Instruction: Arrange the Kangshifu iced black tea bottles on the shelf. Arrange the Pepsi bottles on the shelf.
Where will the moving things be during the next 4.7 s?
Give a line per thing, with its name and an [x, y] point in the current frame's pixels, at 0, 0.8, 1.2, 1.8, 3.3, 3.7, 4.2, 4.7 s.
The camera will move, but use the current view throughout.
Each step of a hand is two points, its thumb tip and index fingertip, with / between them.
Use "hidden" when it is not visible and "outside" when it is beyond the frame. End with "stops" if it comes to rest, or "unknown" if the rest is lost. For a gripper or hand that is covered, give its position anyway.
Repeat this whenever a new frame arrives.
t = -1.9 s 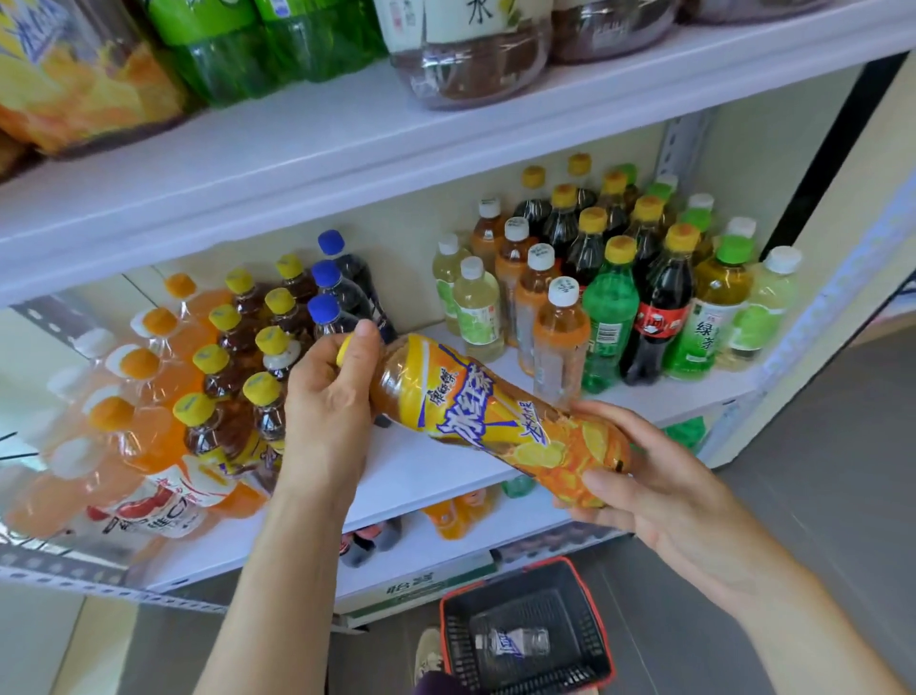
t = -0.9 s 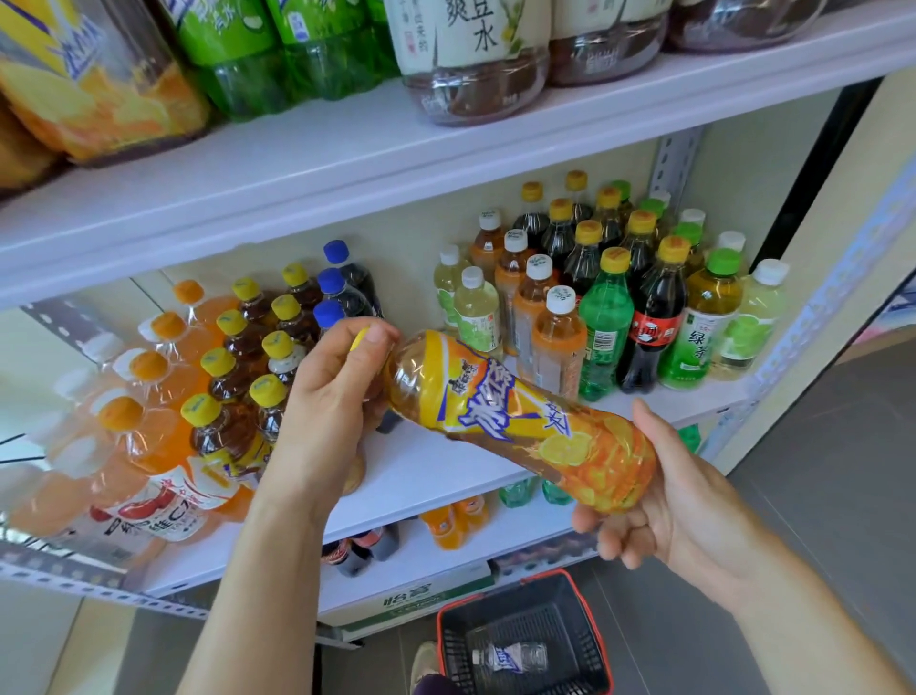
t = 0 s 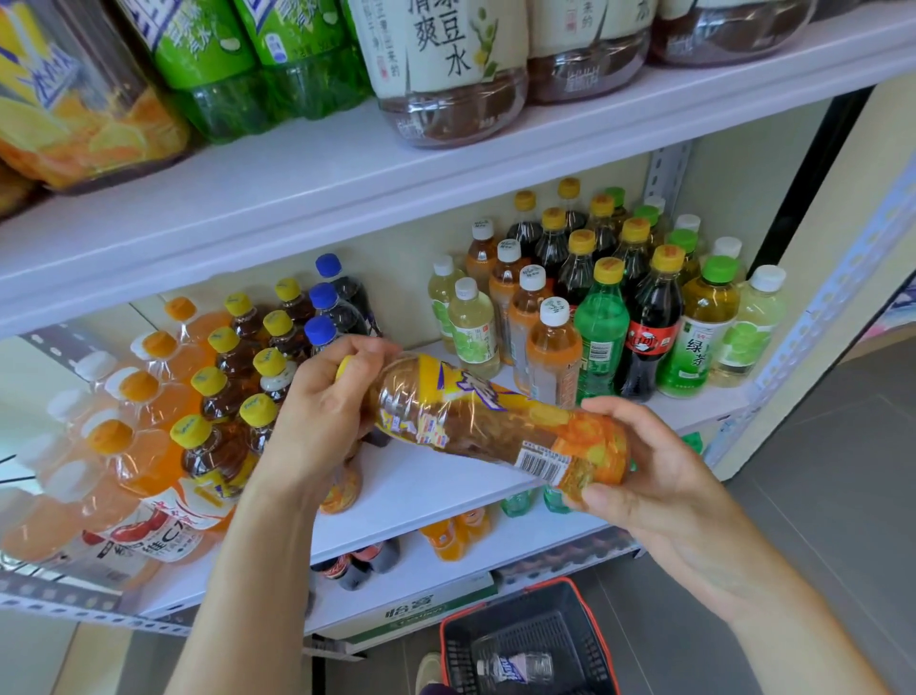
yellow-capped iced black tea bottle: [490, 421] [487, 430] [487, 414] [528, 409] [523, 393] stops
blue-capped Pepsi bottle: [325, 335] [325, 335] [325, 335] [367, 384] [483, 474] [466, 438] [469, 431] [459, 427]
left hand: [379, 342]/[403, 360] [411, 355]/[401, 372] [474, 365]/[463, 355] [348, 353]/[339, 315] [376, 358]/[389, 360] [363, 336]/[364, 365] [382, 334]/[380, 339] [376, 336]/[378, 324]
right hand: [579, 497]/[573, 410] [534, 507]/[540, 423] [484, 460]/[501, 406] [511, 435]/[542, 408] [573, 470]/[520, 510] [557, 497]/[536, 459] [577, 453]/[517, 474] [563, 439]/[518, 472]

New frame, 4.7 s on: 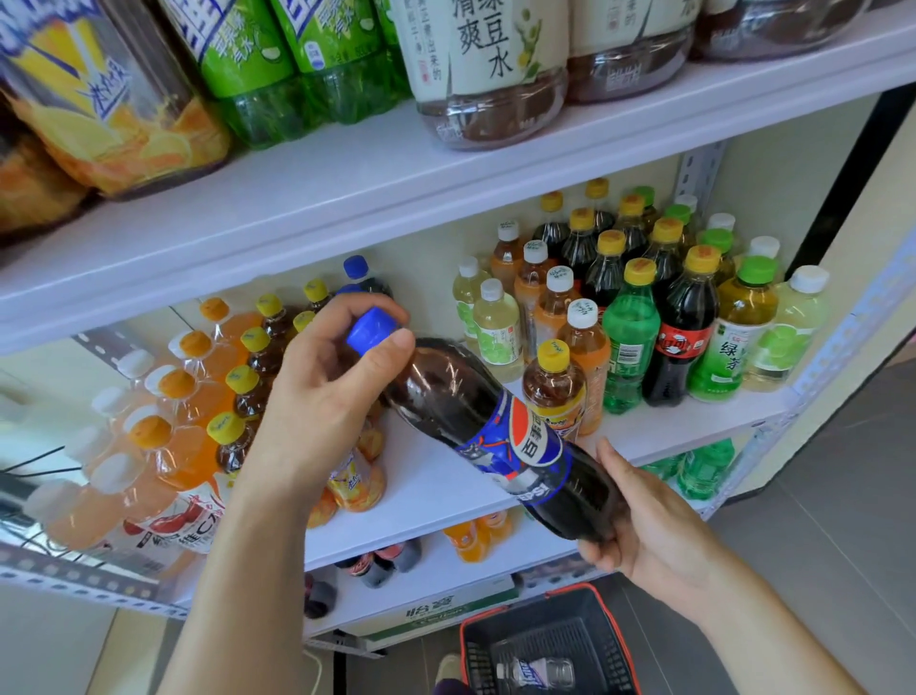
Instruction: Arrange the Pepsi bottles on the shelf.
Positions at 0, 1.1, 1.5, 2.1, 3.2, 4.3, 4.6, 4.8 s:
blue-capped Pepsi bottle: [494, 430] [462, 429] [458, 431] [432, 398] [438, 311] [422, 305] stops
blue-capped Pepsi bottle: [349, 292] [349, 292] [349, 292] [349, 292] [349, 292] [439, 450] [437, 469] [434, 472]
left hand: [410, 338]/[411, 325] [378, 323]/[378, 342] [378, 341]/[380, 346] [393, 338]/[371, 342] [433, 283]/[411, 259] [384, 331]/[380, 356] [363, 329]/[373, 349] [361, 333]/[351, 387]
right hand: [594, 443]/[546, 476] [568, 440]/[512, 488] [559, 450]/[522, 465] [547, 437]/[547, 443] [547, 406]/[557, 332] [522, 461]/[487, 465] [533, 475]/[493, 497] [526, 512]/[518, 474]

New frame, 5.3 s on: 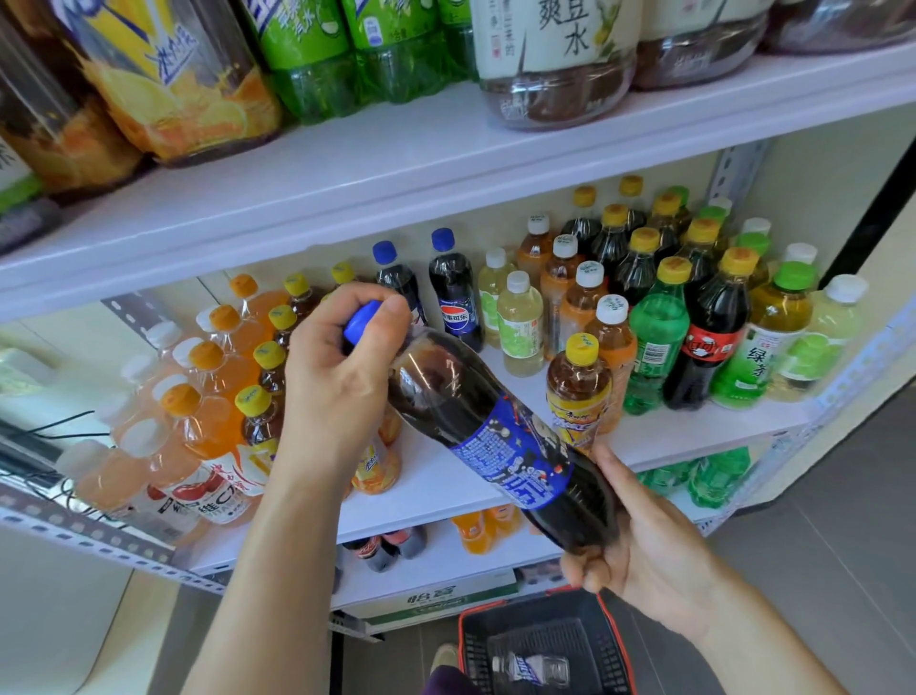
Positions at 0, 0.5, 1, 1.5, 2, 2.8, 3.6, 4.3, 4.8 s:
blue-capped Pepsi bottle: [494, 434] [502, 419] [493, 400] [488, 400] [495, 383] [473, 329] [480, 301] [470, 302] [470, 302]
blue-capped Pepsi bottle: [399, 285] [399, 285] [399, 285] [399, 285] [399, 285] [399, 285] [399, 285] [430, 359] [473, 437]
left hand: [401, 298]/[413, 320] [396, 306]/[402, 328] [404, 299]/[404, 319] [445, 340]/[423, 320] [445, 310]/[437, 312] [485, 345]/[439, 308] [490, 296]/[448, 263] [436, 316]/[413, 307] [373, 294]/[383, 303]
right hand: [590, 453]/[525, 486] [583, 477]/[571, 411] [562, 522]/[583, 437] [580, 468]/[542, 434] [559, 475]/[547, 443] [552, 454]/[559, 408] [575, 414]/[584, 340] [558, 452]/[556, 420] [573, 454]/[516, 492]

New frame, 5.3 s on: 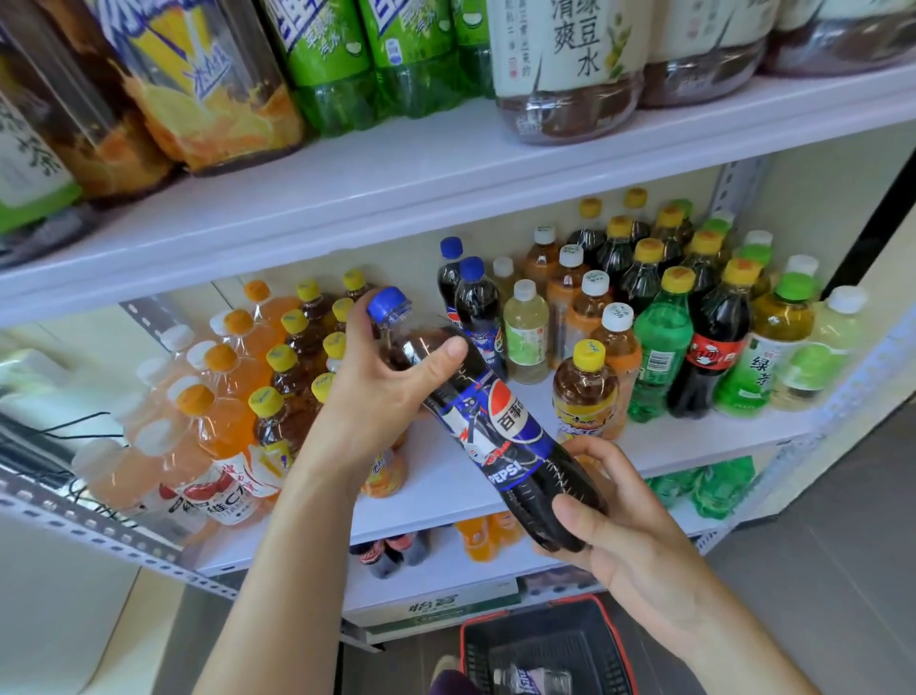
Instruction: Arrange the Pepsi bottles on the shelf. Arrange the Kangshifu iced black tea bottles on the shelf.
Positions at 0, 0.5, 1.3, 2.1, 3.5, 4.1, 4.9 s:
yellow-capped iced black tea bottle: [585, 397] [585, 397] [585, 397] [585, 397] [573, 407] [513, 391] [515, 389]
blue-capped Pepsi bottle: [487, 423] [502, 410] [485, 422] [496, 410] [498, 354] [490, 342] [490, 342]
yellow-capped iced black tea bottle: [376, 467] [376, 467] [376, 467] [376, 467] [376, 467] [359, 441] [413, 486]
left hand: [460, 344]/[405, 297] [449, 344]/[430, 289] [439, 345]/[442, 305] [501, 355]/[455, 322] [521, 340]/[480, 296] [342, 404]/[339, 368] [303, 360]/[311, 404]
right hand: [549, 516]/[553, 464] [580, 460]/[519, 452] [558, 471]/[502, 474] [504, 507]/[547, 451] [566, 364]/[578, 334] [501, 350]/[504, 314] [505, 484]/[443, 538]

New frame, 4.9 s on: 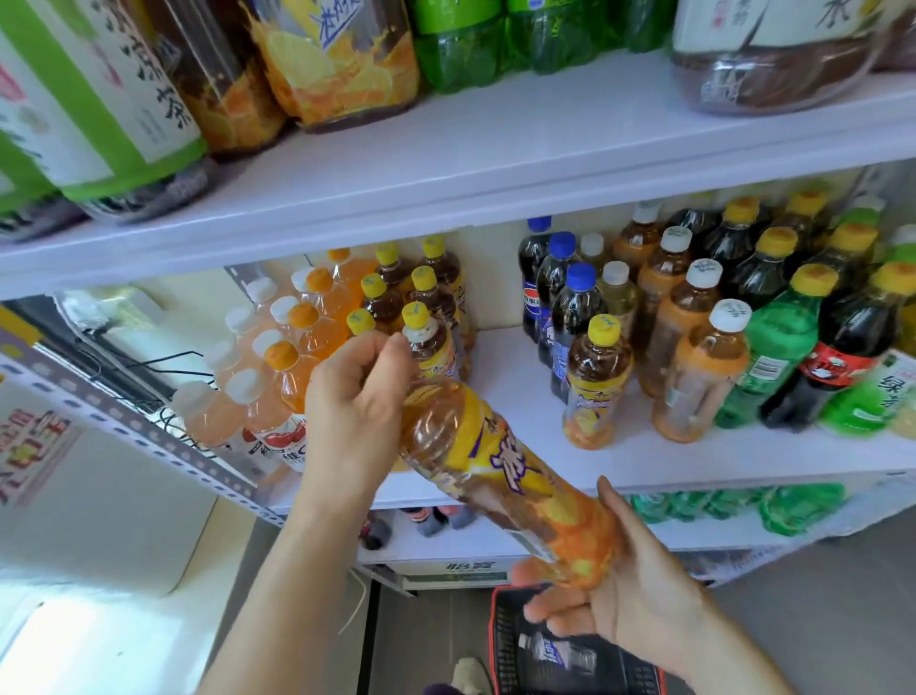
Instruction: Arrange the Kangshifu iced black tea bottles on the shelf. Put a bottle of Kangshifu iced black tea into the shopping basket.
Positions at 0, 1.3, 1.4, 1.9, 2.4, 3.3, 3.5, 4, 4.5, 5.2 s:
yellow-capped iced black tea bottle: [494, 473] [334, 468] [339, 472] [319, 472] [371, 485] [511, 474] [522, 448] [515, 392] [500, 315] [512, 292]
left hand: [401, 336]/[403, 380] [386, 398]/[383, 329] [374, 403]/[394, 334] [377, 399]/[392, 343] [399, 425]/[420, 356] [466, 351]/[483, 316] [465, 309]/[469, 312] [460, 305]/[455, 323] [510, 272]/[480, 265] [493, 277]/[485, 252]
right hand: [587, 484]/[513, 525] [480, 536]/[486, 489] [500, 517]/[485, 490] [513, 521]/[480, 485] [557, 535]/[464, 559] [646, 483]/[559, 531] [599, 474]/[581, 449] [617, 427]/[558, 470] [603, 378]/[636, 321] [575, 373]/[609, 310]

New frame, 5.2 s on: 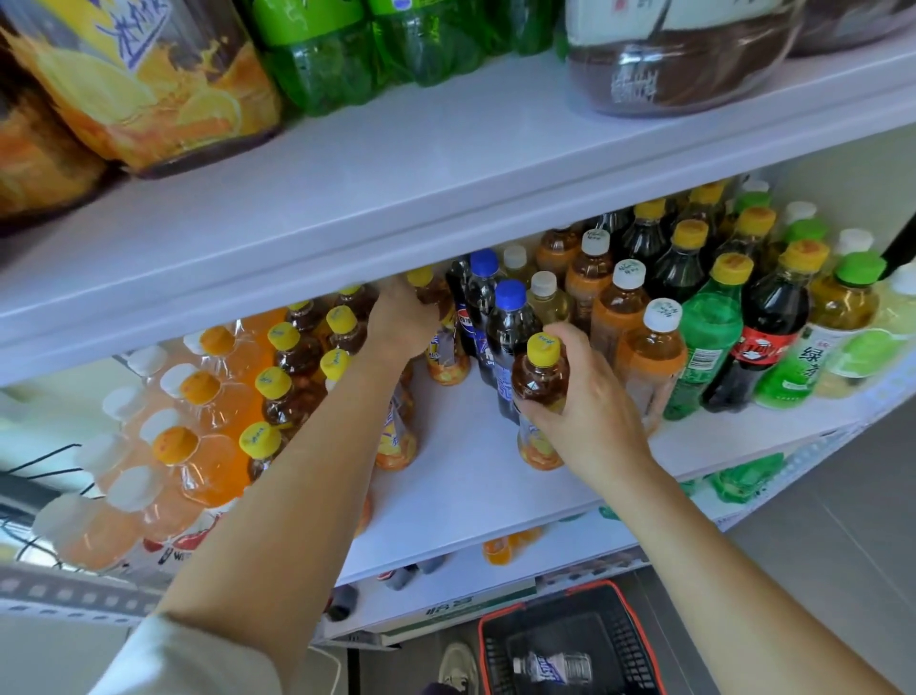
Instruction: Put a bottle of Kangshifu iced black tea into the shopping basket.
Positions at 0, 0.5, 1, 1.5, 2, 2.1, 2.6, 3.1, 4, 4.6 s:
yellow-capped iced black tea bottle with foam: [384, 427] [342, 435] [519, 521] [539, 500] [554, 499] [560, 505] [600, 488] [603, 488] [724, 625] outside
left hand: [418, 307]/[405, 280] [377, 381]/[387, 364] [450, 373]/[445, 363] [561, 439]/[479, 367] [559, 444]/[494, 366] [570, 459]/[504, 368] [599, 442]/[560, 373] [593, 468]/[564, 379] [779, 566]/[723, 501] [637, 664]/[684, 623]
right hand: [522, 399]/[545, 327] [552, 439]/[559, 382] [580, 509]/[519, 538] [604, 559]/[576, 505] [618, 576]/[602, 508] [620, 597]/[592, 511] [579, 588]/[644, 495] [597, 588]/[649, 486] outside/[739, 615] outside

